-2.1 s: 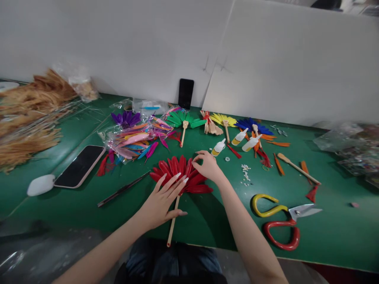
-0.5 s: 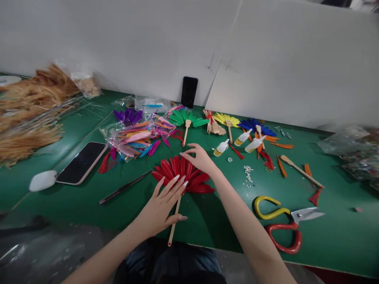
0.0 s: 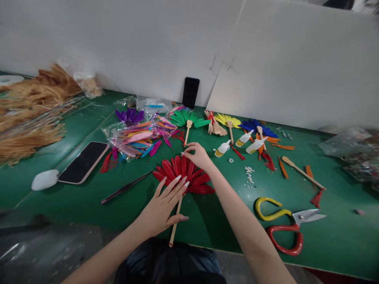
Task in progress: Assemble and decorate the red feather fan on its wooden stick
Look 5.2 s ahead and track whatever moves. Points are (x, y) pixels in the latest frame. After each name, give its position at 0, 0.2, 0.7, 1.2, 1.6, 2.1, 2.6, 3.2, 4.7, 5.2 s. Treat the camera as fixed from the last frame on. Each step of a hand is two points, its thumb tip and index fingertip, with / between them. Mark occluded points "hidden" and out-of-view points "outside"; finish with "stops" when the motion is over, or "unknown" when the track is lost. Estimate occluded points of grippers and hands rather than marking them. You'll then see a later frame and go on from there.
left hand: (187, 217)/(190, 186) (185, 211)/(187, 183) (174, 154)/(172, 155) (181, 155)/(176, 157) (179, 153)/(175, 156) (180, 154)/(175, 156) (175, 155)/(170, 160) (176, 156)/(171, 161) (179, 205)/(181, 184) (173, 204)/(178, 187)
right hand: (183, 153)/(183, 154) (184, 151)/(183, 150) (193, 195)/(187, 196) (179, 218)/(184, 189) (177, 218)/(182, 188) (177, 217)/(181, 188) (176, 212)/(179, 184) (174, 210)/(177, 182) (208, 209)/(209, 190) (221, 201)/(217, 199)

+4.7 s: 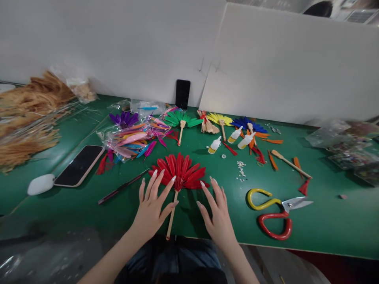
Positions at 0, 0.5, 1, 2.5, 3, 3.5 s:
left hand: (174, 201)/(175, 181) (169, 201)/(173, 184) (149, 195)/(150, 183) (119, 146)/(108, 143) (121, 140)/(116, 139) (118, 139)/(119, 130)
right hand: (203, 203)/(202, 185) (214, 194)/(210, 193) (213, 195)/(213, 197) (220, 194)/(217, 193) (220, 195)/(216, 194) (207, 190)/(202, 188)

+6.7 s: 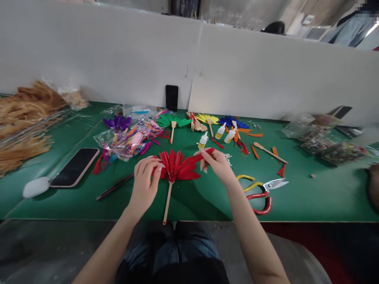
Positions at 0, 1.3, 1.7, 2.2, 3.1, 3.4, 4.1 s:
single red feather: (198, 157) (196, 159) (182, 169) (167, 178) (167, 178) (173, 181) (175, 178)
left hand: (160, 169)/(164, 168) (162, 181)/(163, 166) (170, 176)/(174, 172) (161, 186)/(165, 181) (162, 188)/(167, 184) (165, 189)/(171, 184) (167, 188)/(174, 175)
right hand: (202, 151)/(196, 156) (205, 152)/(201, 152) (188, 160)/(185, 149) (191, 157)/(198, 163) (196, 160)/(201, 164) (196, 161)/(201, 166) (196, 163)/(201, 167)

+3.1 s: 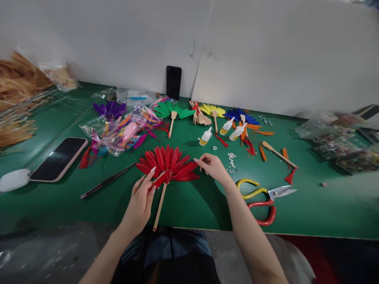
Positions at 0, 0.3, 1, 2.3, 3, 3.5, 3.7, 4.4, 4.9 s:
single red feather: (160, 180) (167, 183) (170, 181) (172, 184) (159, 170) (184, 164) (182, 164) (185, 161) (181, 163)
left hand: (154, 191)/(160, 187) (157, 192)/(164, 186) (159, 191)/(168, 177) (161, 193)/(171, 179) (154, 180)/(155, 188) (147, 173)/(151, 169) (147, 177)/(148, 169) (147, 177)/(153, 167) (151, 179)/(155, 166)
right hand: (195, 160)/(200, 165) (195, 161)/(200, 166) (194, 163)/(200, 167) (194, 164)/(200, 168) (195, 159)/(192, 162) (186, 153)/(184, 154) (185, 154)/(184, 155) (192, 148)/(188, 144) (185, 151)/(180, 146)

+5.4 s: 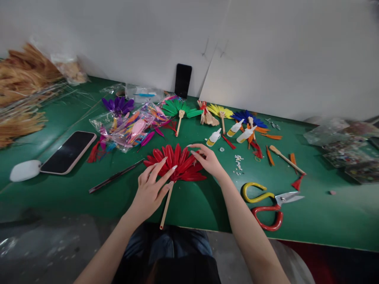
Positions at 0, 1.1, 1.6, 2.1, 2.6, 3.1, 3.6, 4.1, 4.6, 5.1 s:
left hand: (169, 183)/(175, 169) (174, 194)/(179, 176) unknown
right hand: (193, 153)/(189, 148) (192, 154)/(192, 150) (194, 153)/(195, 155) (194, 153)/(196, 158) (194, 152)/(197, 157) (192, 151)/(194, 156) (190, 150)/(193, 156) (194, 149)/(197, 156) (197, 149)/(200, 155) (197, 149)/(200, 156)

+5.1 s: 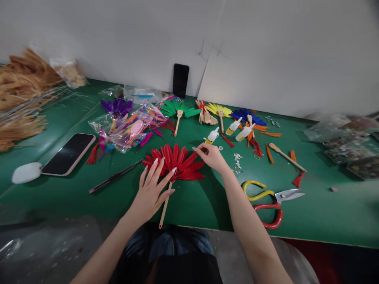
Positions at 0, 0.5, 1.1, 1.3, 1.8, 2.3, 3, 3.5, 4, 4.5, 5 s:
single red feather: (189, 161) (189, 162) (190, 162) (190, 162) (191, 162) (191, 162) (191, 162) (191, 162) (194, 156) (160, 134) (142, 134)
right hand: (195, 149)/(198, 155) (194, 150)/(197, 156) (194, 152)/(199, 157) (194, 153)/(200, 158) (203, 143)/(203, 155) (206, 145)/(210, 154) (198, 157)/(201, 161) (197, 157)/(200, 161) (206, 149)/(207, 153) (190, 178)/(188, 158) (167, 195)/(168, 173)

